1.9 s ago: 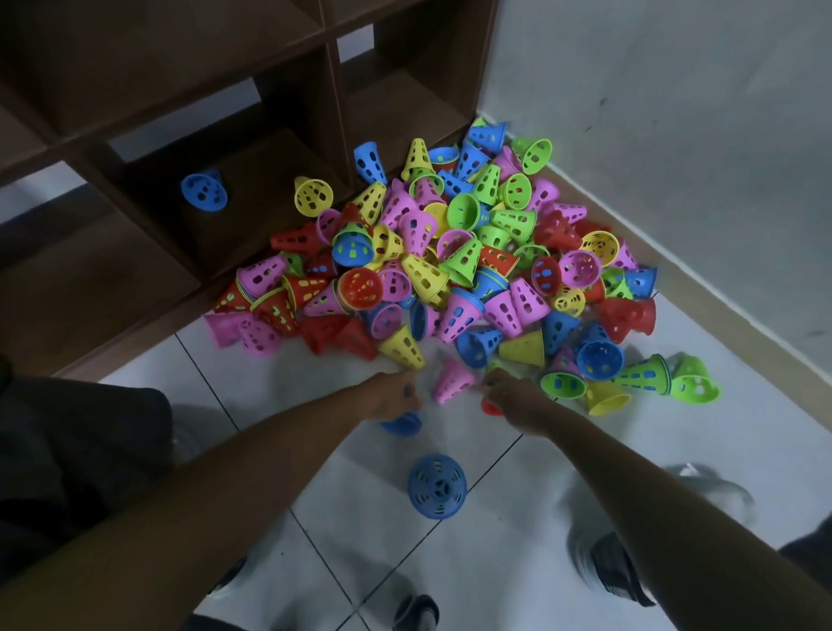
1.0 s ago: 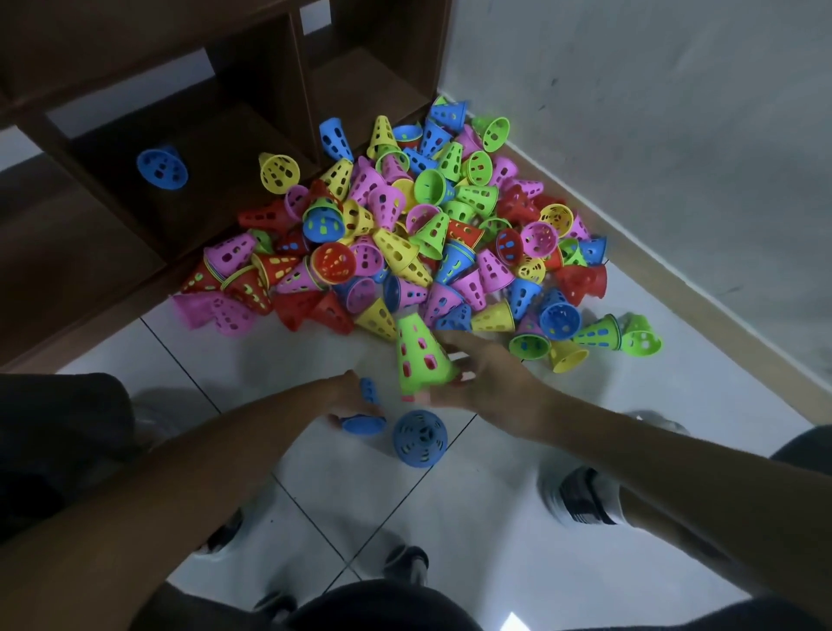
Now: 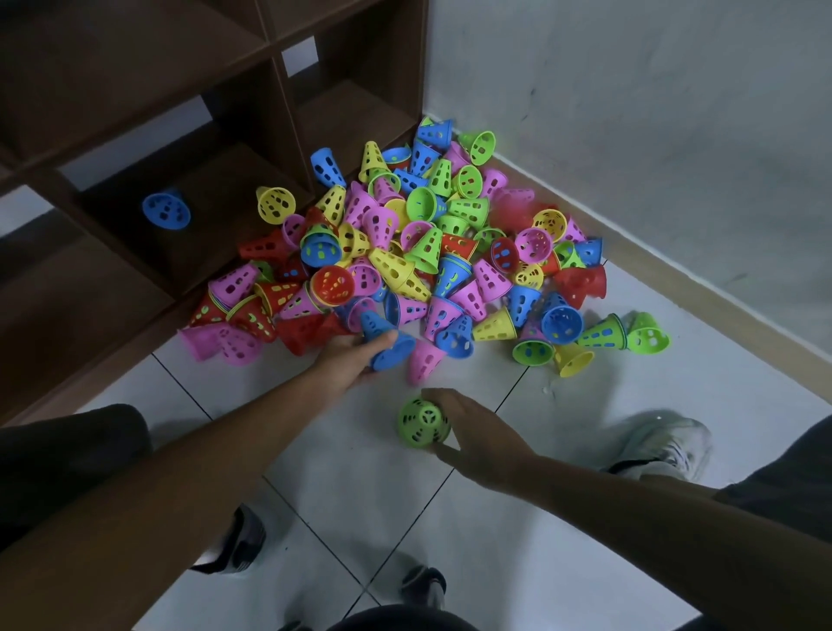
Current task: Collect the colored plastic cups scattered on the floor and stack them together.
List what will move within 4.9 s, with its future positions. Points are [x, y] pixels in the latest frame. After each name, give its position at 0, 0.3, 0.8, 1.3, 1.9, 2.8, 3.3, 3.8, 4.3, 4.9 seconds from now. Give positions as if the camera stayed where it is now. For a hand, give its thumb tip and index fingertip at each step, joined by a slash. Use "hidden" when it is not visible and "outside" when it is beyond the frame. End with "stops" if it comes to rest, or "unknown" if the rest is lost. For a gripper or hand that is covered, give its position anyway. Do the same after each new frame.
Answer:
blue perforated cup: [386, 341] [401, 302] [437, 317] [434, 346] [431, 354] [431, 354] [431, 354] hidden hidden hidden
green cup with nested cup inside: [422, 422] [426, 372] [437, 361] hidden hidden hidden hidden hidden hidden hidden
yellow perforated cup: [380, 338] [380, 338] hidden hidden [379, 340] [381, 299] [443, 301] [435, 345] hidden hidden
yellow perforated cup: [495, 327] [495, 327] [495, 327] [495, 327] [491, 328] [497, 280] [516, 269] [448, 300] [432, 340] [433, 348]
red perforated cup: [328, 328] [328, 328] [328, 328] [328, 328] [328, 328] [328, 328] [328, 328] [328, 328] [328, 328] [394, 368]
left hand: [393, 335]/[393, 340] [406, 305]/[406, 307] [451, 350]/[431, 309] [442, 362]/[428, 328] [381, 358]/[382, 336] [401, 329]/[373, 292] [449, 320]/[428, 288] [437, 366]/[433, 331] [368, 383]/[360, 354] [396, 425]/[409, 385]
right hand: [427, 445]/[423, 392] [429, 394]/[434, 351] [451, 373]/[468, 328] [499, 356]/[503, 329] [487, 332]/[490, 315] [500, 295]/[514, 273] [543, 275]/[545, 268] [475, 295]/[466, 291] [456, 334]/[455, 333] [453, 316]/[446, 307]

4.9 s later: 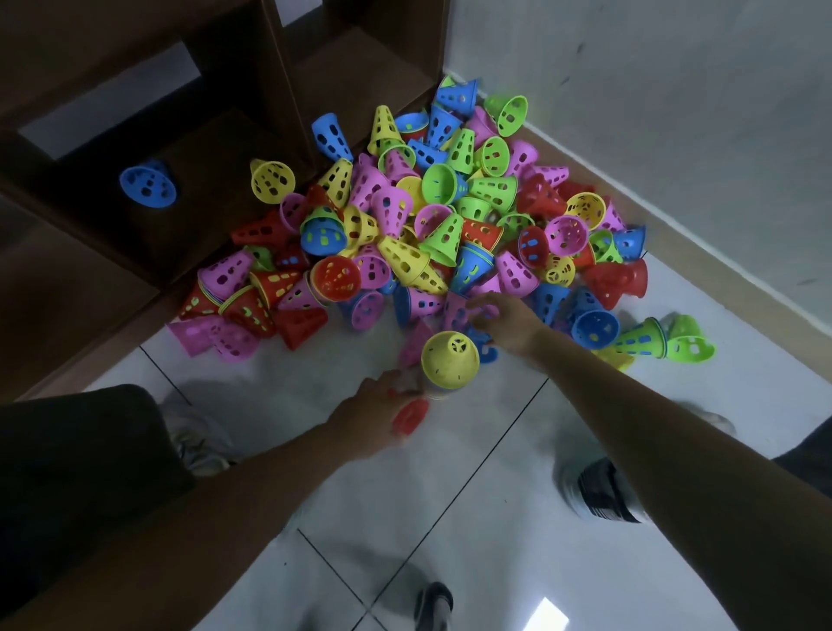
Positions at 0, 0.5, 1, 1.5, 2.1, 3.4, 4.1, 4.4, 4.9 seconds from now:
red perforated cup: [408, 416] [377, 358] [457, 309] [623, 418] [654, 590] hidden hidden hidden hidden
pink perforated cup: [458, 312] [453, 313] [480, 316] [527, 288] [523, 256] [449, 357] stops
blue cup with green cup inside: [471, 267] [471, 267] [471, 267] [471, 267] [471, 267] [471, 267] [468, 267] [466, 275] [463, 288]
left hand: [404, 438]/[420, 393] [401, 397]/[382, 362] [434, 300]/[418, 276] [467, 322]/[464, 271] [457, 375]/[465, 330] [445, 388]/[436, 319] [412, 353]/[414, 299] [410, 341]/[418, 319] [410, 301]/[409, 293]
right hand: [472, 320]/[465, 308] [466, 326]/[464, 323] [500, 309]/[495, 305] [552, 299]/[566, 295] [556, 276]/[567, 262] [499, 292]/[498, 288] [468, 276]/[468, 260] [480, 279]/[485, 247] [477, 288]/[482, 290]

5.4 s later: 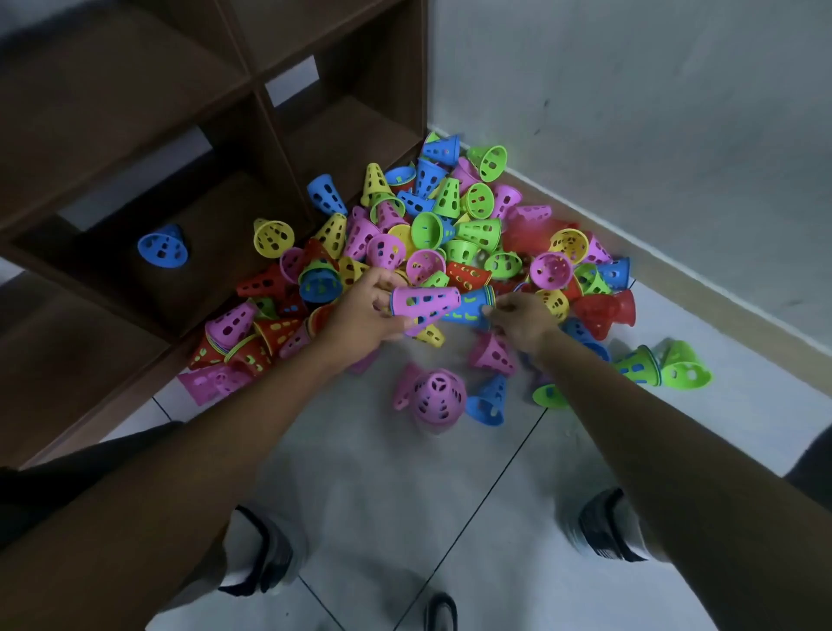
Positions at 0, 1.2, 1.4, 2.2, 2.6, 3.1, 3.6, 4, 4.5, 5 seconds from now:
pink cup with blue cup inside: [424, 304] [438, 395] [438, 398] [441, 419] hidden hidden hidden hidden hidden hidden
blue cup with green cup inside: [471, 306] [477, 298] [457, 330] [436, 382] [438, 394] stops
nested pink, yellow and red cups: [321, 319] [321, 319] [321, 319] [321, 319] [321, 319] [321, 319] [322, 332] [292, 343] [303, 321] [351, 291]
green perforated cup: [435, 280] [435, 280] [435, 280] [435, 280] [435, 280] [435, 280] [422, 296] [417, 294] [425, 290] [467, 290]
yellow perforated cup: hidden hidden hidden hidden hidden [400, 319] [400, 319] [400, 319] [407, 317] [448, 308]
left hand: [411, 326]/[402, 292] [424, 428]/[431, 373] [424, 425]/[422, 368] [441, 421]/[430, 352] [413, 424]/[405, 369] [324, 372]/[320, 330] [321, 366]/[314, 333] [295, 375]/[284, 347] [305, 331]/[299, 327] [348, 273]/[340, 282]
right hand: [483, 310]/[492, 318] [505, 305]/[484, 313] [486, 326]/[464, 340] [464, 373]/[457, 372] [468, 374]/[467, 370] [434, 340]/[435, 316] [395, 349]/[412, 292] [395, 350]/[408, 293] [406, 343]/[413, 295] [454, 339]/[458, 289]

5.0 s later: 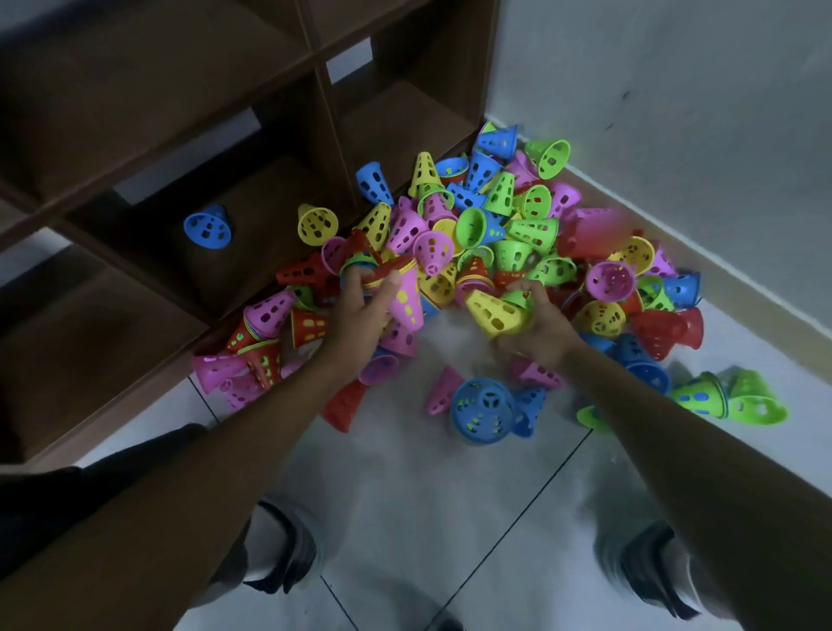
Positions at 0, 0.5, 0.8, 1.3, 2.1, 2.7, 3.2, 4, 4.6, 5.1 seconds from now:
nested pink, yellow and red cups: [400, 291] [441, 332] [448, 356] [468, 381] [500, 426] [497, 424] hidden hidden hidden hidden
green perforated cup: [519, 297] [551, 304] [555, 306] [568, 311] [578, 316] [552, 329] [592, 316] [485, 404] [489, 410] [489, 410]
red perforated cup: hidden hidden hidden hidden hidden [484, 326] [493, 413] hidden hidden hidden
yellow perforated cup: [495, 314] [557, 408] stops
left hand: [400, 272]/[388, 280] [458, 306]/[438, 290] [471, 346]/[463, 313] [493, 412]/[501, 361] [541, 382]/[518, 351] [512, 323]/[509, 286] [523, 437]/[514, 371] [374, 415]/[365, 377] [352, 431]/[341, 393] [368, 404]/[350, 382]
right hand: [500, 348]/[509, 295] [526, 332]/[546, 294] [556, 293]/[549, 290] [571, 301]/[561, 295] [593, 304]/[577, 302] [586, 308]/[550, 299] [602, 350]/[594, 287] [482, 454]/[465, 383] [454, 323]/[449, 321] [419, 321]/[411, 311]

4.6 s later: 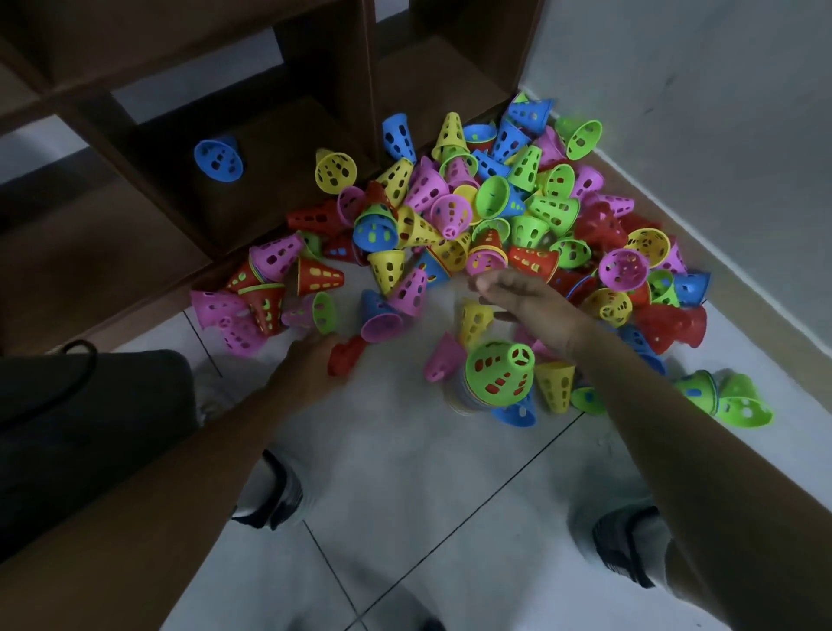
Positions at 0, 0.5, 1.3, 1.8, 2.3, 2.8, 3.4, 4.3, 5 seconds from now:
red perforated cup: [345, 356] [349, 337] [473, 277] [512, 314] [512, 361] [502, 371] hidden hidden hidden
blue cup with yellow cup inside: [439, 263] [439, 263] [493, 265] [534, 267] [558, 229] [536, 296] [498, 366] stops
blue perforated cup: [516, 412] [516, 412] [516, 412] [516, 412] [516, 412] [516, 412] [516, 412] [518, 419] [546, 260]
blue cup with pink cup inside: [378, 319] [378, 319] [378, 319] [378, 319] [378, 319] [381, 323] [385, 329] [389, 330] [389, 338]
left hand: [350, 383]/[343, 346] [371, 359]/[354, 335] [487, 298]/[467, 275] [526, 350]/[504, 299] [526, 384]/[523, 340] [474, 412]/[459, 335] [398, 368]/[391, 331] [411, 374]/[397, 342] [400, 362]/[366, 352]
right hand: [475, 284]/[467, 283] [432, 283]/[426, 271] [480, 275]/[475, 273] [554, 259]/[561, 256] [595, 247]/[613, 236] [580, 296]/[563, 272] [542, 366]/[527, 344] [509, 425]/[505, 417] [574, 325]/[533, 251]

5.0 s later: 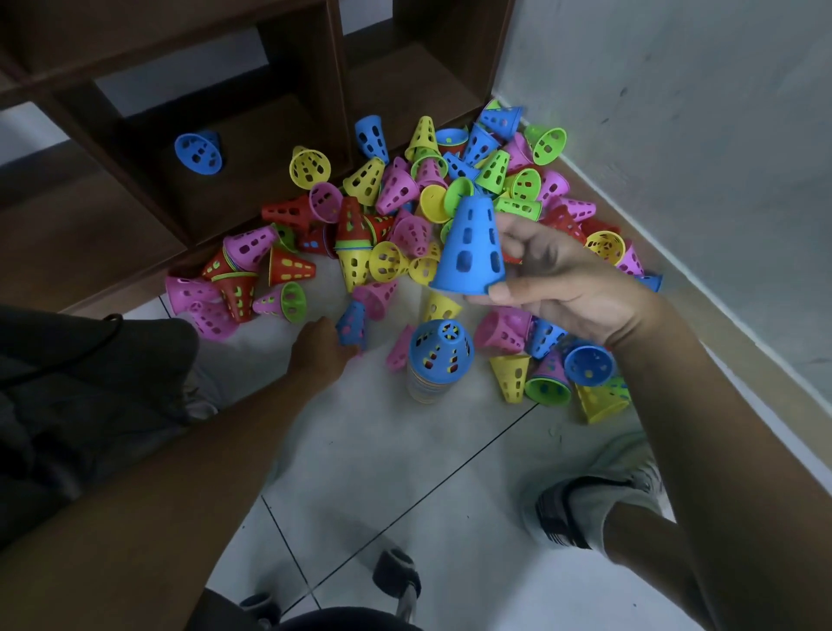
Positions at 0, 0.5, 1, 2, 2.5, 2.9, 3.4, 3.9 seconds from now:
blue perforated cup: [471, 247] [439, 347] [440, 349] hidden hidden hidden hidden hidden
blue cup with pink cup inside: [352, 327] [351, 341] [366, 300] [464, 338] [448, 341] [445, 349] hidden hidden
yellow perforated cup: [510, 376] [510, 376] [510, 376] [510, 348] [522, 247] [471, 280] [449, 339] [444, 342]
left hand: [362, 350]/[330, 339] [362, 372]/[335, 344] [385, 329]/[359, 313] [438, 369]/[471, 315] [422, 367]/[449, 309] [382, 321]/[379, 286] [276, 356]/[265, 308] [289, 345]/[294, 296]
right hand: [489, 305]/[461, 240] [454, 367]/[429, 323] [515, 318]/[510, 309] [529, 333]/[526, 334] [548, 255]/[534, 252] [503, 271]/[476, 269] [474, 317]/[469, 322] [527, 344]/[530, 346]

